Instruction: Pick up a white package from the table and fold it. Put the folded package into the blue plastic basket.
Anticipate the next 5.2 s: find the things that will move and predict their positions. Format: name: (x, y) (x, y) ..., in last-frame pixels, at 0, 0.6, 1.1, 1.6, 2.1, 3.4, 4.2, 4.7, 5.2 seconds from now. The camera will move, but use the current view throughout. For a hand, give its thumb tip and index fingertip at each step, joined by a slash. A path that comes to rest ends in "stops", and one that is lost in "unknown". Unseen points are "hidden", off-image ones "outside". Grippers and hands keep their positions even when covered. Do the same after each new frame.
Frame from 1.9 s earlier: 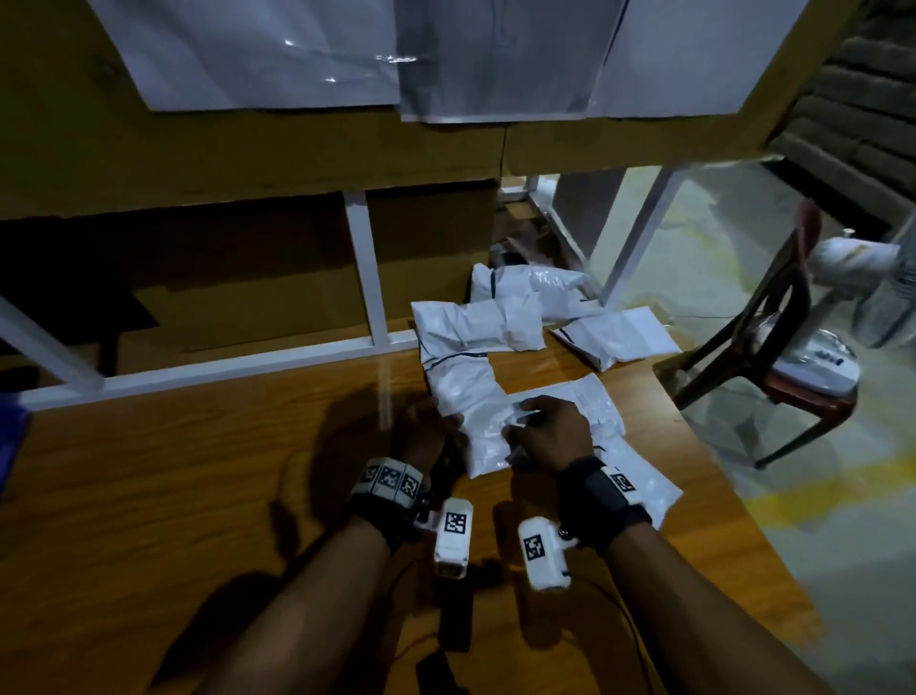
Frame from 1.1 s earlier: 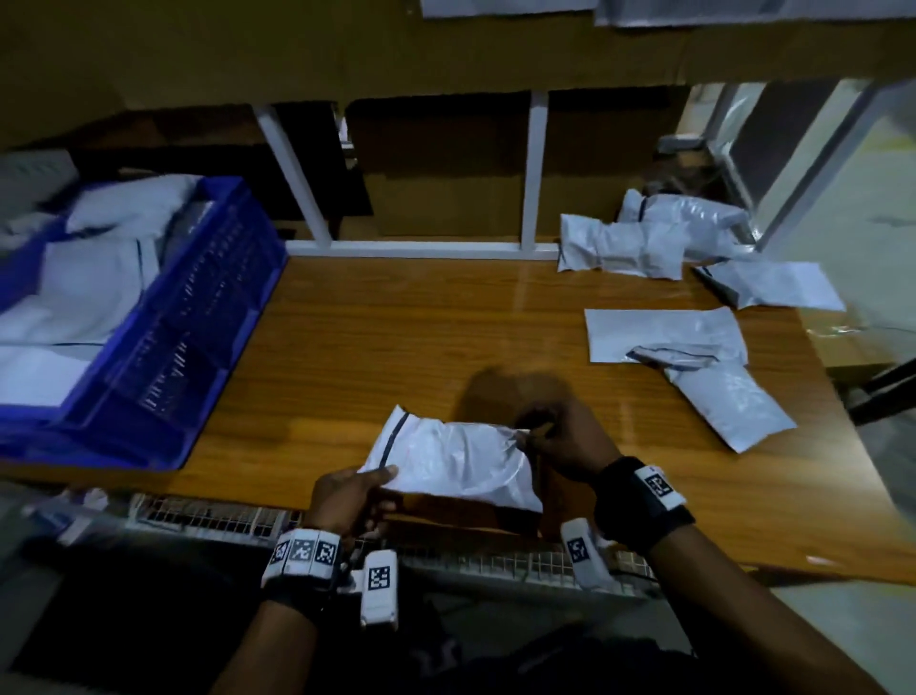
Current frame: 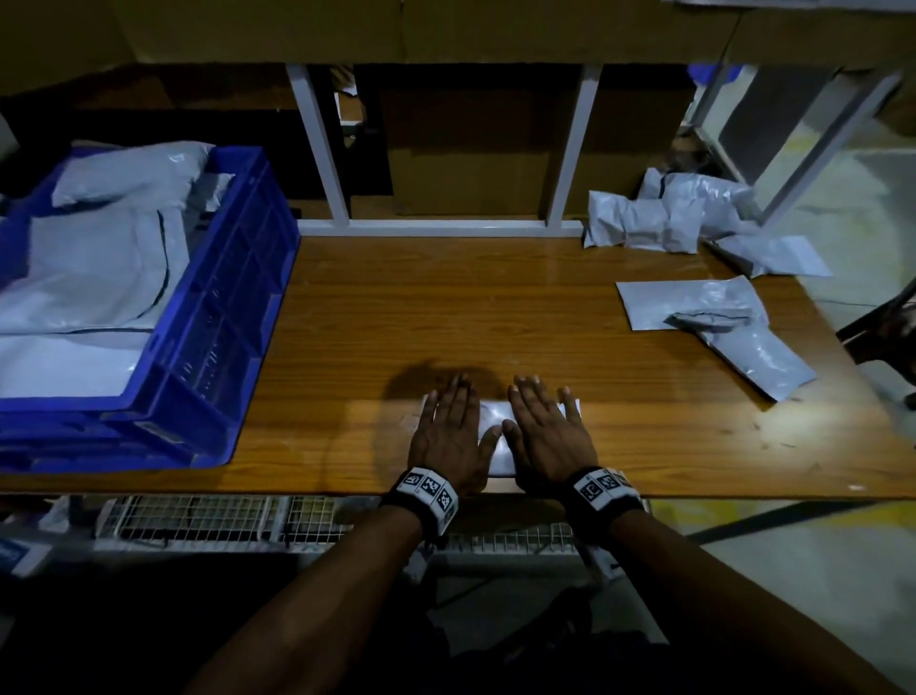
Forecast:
white plastic mailer package: (497, 434) (497, 437) (499, 437) (497, 435) (502, 383) (497, 440) (494, 437) (389, 382) (33, 322)
left hand: (496, 426)/(468, 385) (492, 425)/(467, 385) (493, 425)/(473, 388) (491, 428)/(476, 388) (438, 401)/(451, 383) (496, 447)/(490, 405) (427, 426)/(398, 411) (270, 376)/(269, 391) outside
right hand: (511, 421)/(516, 389) (510, 421)/(514, 388) (509, 421)/(503, 387) (513, 419)/(518, 381) (562, 398)/(555, 382) (508, 444)/(515, 406) (547, 442)/(575, 445) (441, 369)/(456, 359) (81, 286)/(118, 271)

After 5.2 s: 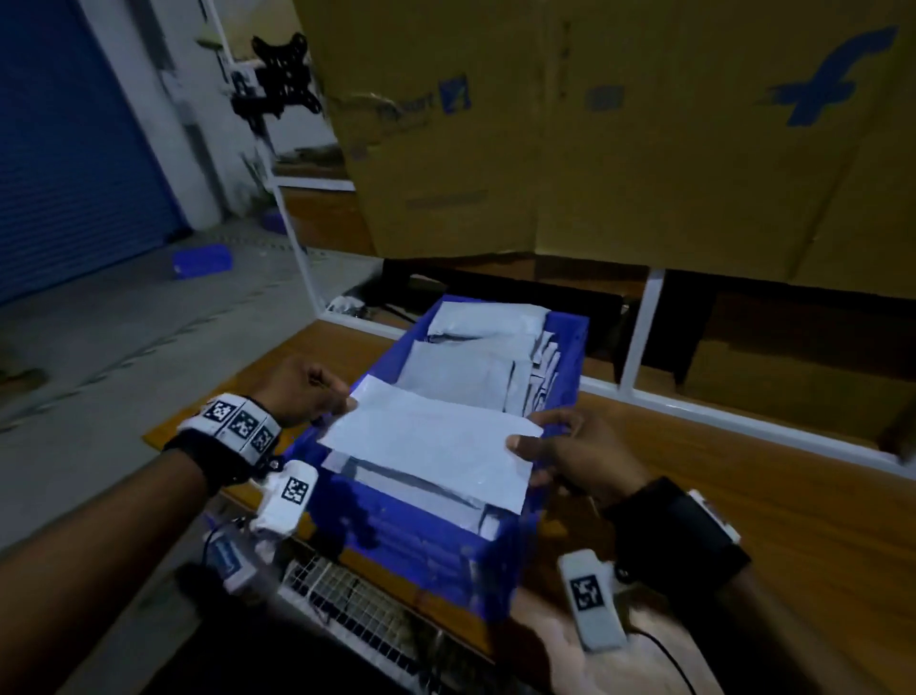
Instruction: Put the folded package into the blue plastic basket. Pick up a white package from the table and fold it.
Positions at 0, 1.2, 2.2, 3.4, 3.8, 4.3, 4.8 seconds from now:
white plastic mailer package: (434, 441) (409, 460) stops
left hand: (348, 406)/(338, 403) (365, 366)/(347, 375) (816, 580)/(790, 579) outside outside outside/(759, 679) outside/(813, 686)
right hand: (505, 437)/(523, 427) (461, 456)/(472, 460) (915, 662)/outside outside outside outside outside

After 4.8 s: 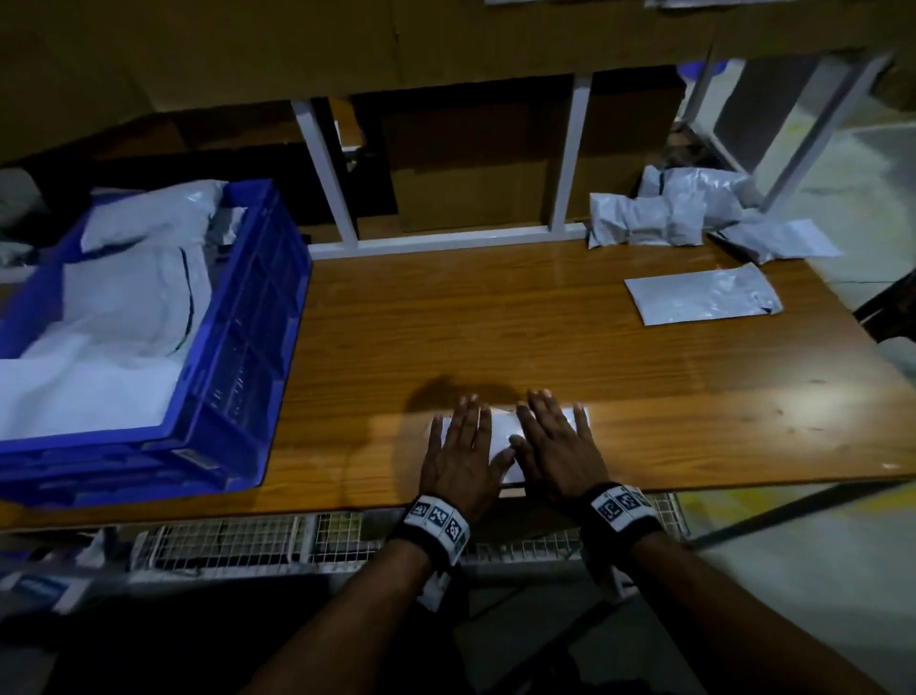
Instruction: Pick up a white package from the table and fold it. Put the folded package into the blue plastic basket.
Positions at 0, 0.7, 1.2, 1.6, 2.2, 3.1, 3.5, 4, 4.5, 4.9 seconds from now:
white mailer package with black stripe: (507, 441) (496, 431) (502, 450) (496, 398) (474, 441) (474, 429) (471, 425) (475, 442) (483, 466) (348, 447)
left hand: (511, 446)/(484, 406) (499, 444)/(480, 401) (497, 453)/(482, 411) (447, 400)/(453, 388) (465, 456)/(467, 434) (484, 444)/(472, 404) (485, 442)/(471, 403) (482, 439)/(464, 401) (409, 442)/(398, 453) (305, 399)/(303, 394)
right hand: (517, 436)/(522, 401) (517, 438)/(523, 401) (537, 433)/(534, 404) (551, 403)/(547, 391) (510, 438)/(508, 423) (491, 437)/(487, 404) (493, 436)/(490, 400) (496, 431)/(493, 401) (546, 445)/(555, 446) (442, 430)/(450, 414)

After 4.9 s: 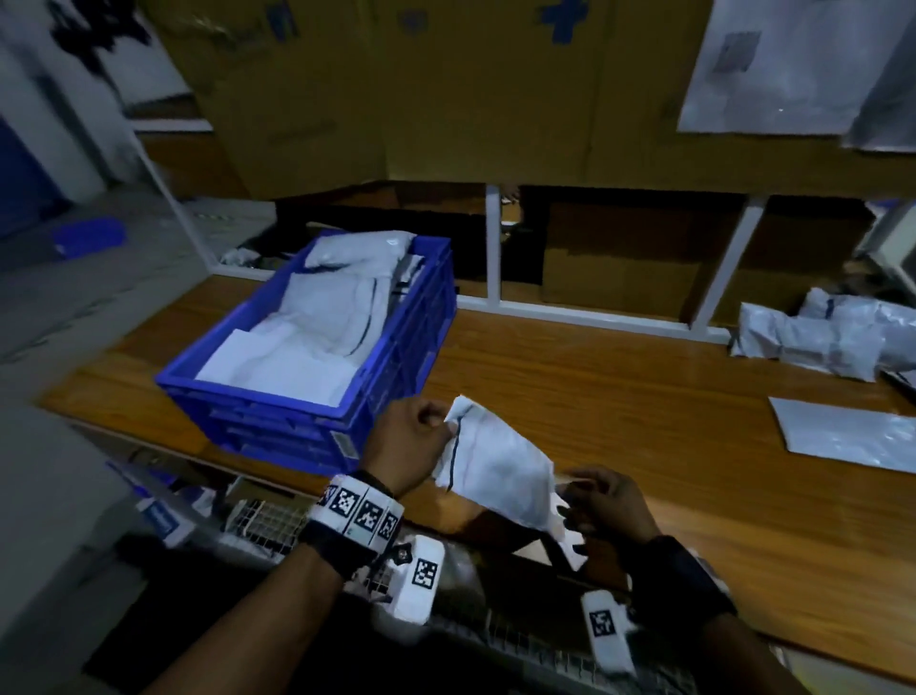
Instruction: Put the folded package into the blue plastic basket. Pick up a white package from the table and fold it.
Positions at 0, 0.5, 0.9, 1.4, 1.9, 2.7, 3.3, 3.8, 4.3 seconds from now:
white mailer package with black stripe: (498, 466) (356, 293) (322, 331) (329, 337) (330, 342) hidden hidden hidden hidden
flat white mailer package: (847, 433) (847, 433) (847, 433) (847, 433) (847, 433) (847, 433) (847, 433) (847, 442) (772, 464)
left hand: (452, 419)/(452, 415) (252, 250)/(247, 241) (251, 303)/(239, 295) (259, 321)/(261, 311) (265, 328)/(252, 331) (412, 278)/(409, 278) (746, 416)/(734, 412) (806, 419)/(756, 392) (712, 421)/(701, 408)
right hand: (555, 488)/(563, 477) (397, 310)/(423, 289) (345, 319)/(370, 301) (341, 326)/(363, 307) (350, 335)/(359, 325) (465, 334)/(478, 327) (826, 453)/(836, 459) outside (871, 495)/(876, 526)

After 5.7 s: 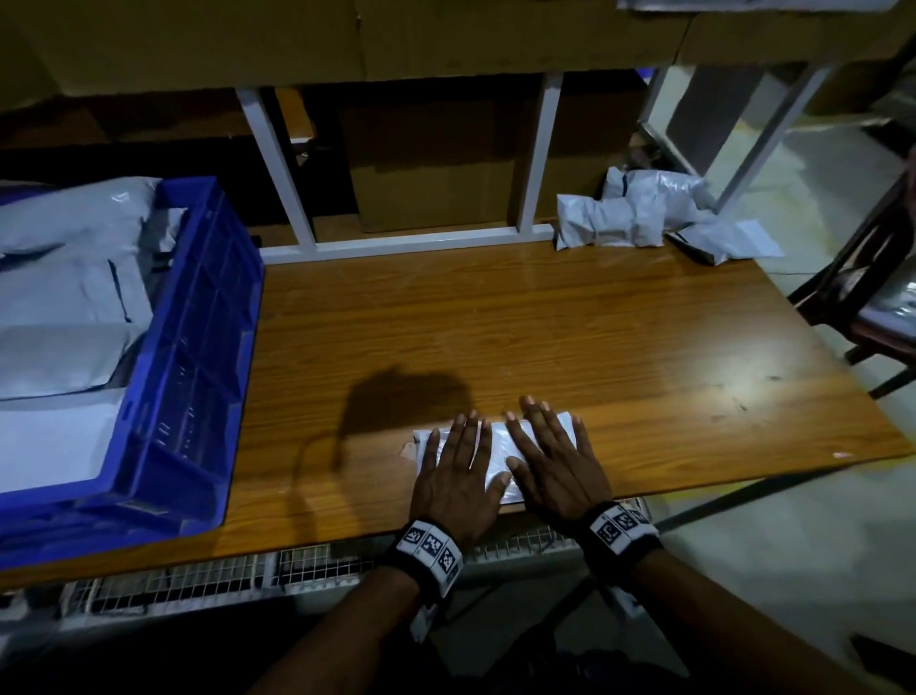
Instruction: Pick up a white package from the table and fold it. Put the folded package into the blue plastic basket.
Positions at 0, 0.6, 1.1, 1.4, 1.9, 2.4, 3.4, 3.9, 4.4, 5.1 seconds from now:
flat white mailer package: (499, 456) (496, 460) (500, 459) (493, 466) (486, 450) (486, 458) (486, 458) (475, 468) (247, 361) outside
left hand: (504, 473)/(482, 425) (502, 473)/(494, 429) (485, 459)/(468, 419) (452, 461)/(438, 435) (426, 486)/(430, 475) (477, 464)/(476, 419) (483, 468)/(468, 417) (415, 452)/(396, 440) (124, 357)/(85, 326) outside
right hand: (514, 456)/(514, 413) (515, 461)/(512, 421) (527, 449)/(527, 400) (547, 444)/(533, 411) (546, 503)/(542, 491) (492, 462)/(495, 428) (496, 456)/(502, 422) (546, 449)/(545, 448) (352, 339)/(357, 322) (85, 254)/(91, 254)

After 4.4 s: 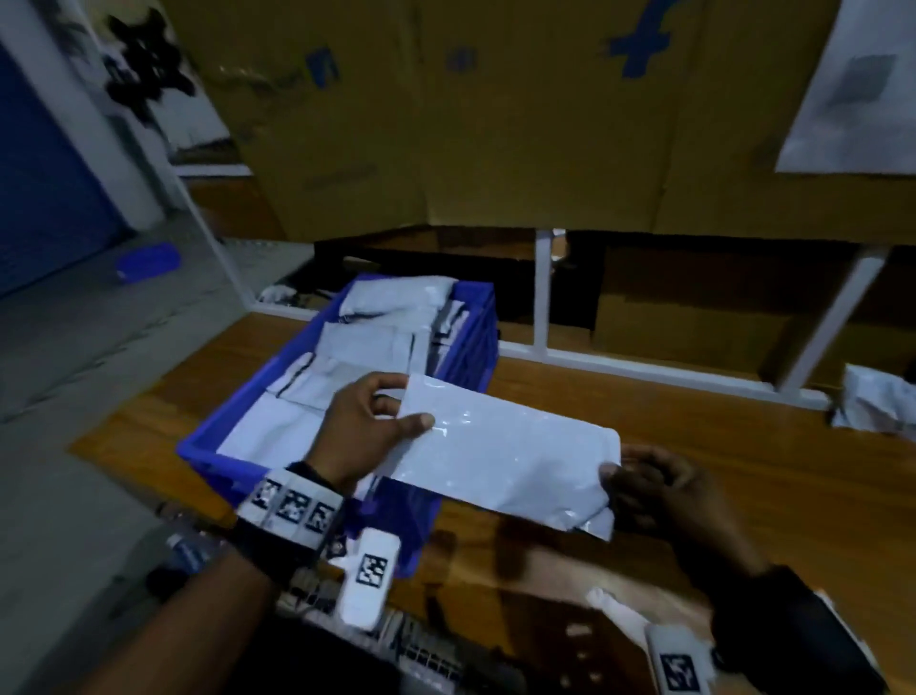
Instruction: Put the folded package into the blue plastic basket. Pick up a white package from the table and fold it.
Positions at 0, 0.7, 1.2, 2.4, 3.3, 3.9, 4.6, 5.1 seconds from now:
flat white mailer package: (504, 454) (331, 323) (336, 323) (343, 308) (437, 328) hidden hidden hidden
crumpled white mailer package: (879, 401) (879, 401) (879, 401) (879, 401) (879, 401) (879, 401) outside outside
left hand: (422, 418)/(406, 387) (323, 329)/(311, 316) (331, 335)/(326, 318) (345, 352)/(352, 325) (711, 414)/(691, 373) outside/(904, 390) (909, 418)/(850, 378) outside/(866, 506)
right hand: (593, 465)/(598, 449) (406, 328)/(411, 330) (407, 339)/(419, 340) (387, 331)/(392, 315) (741, 446)/(738, 429) outside outside outside

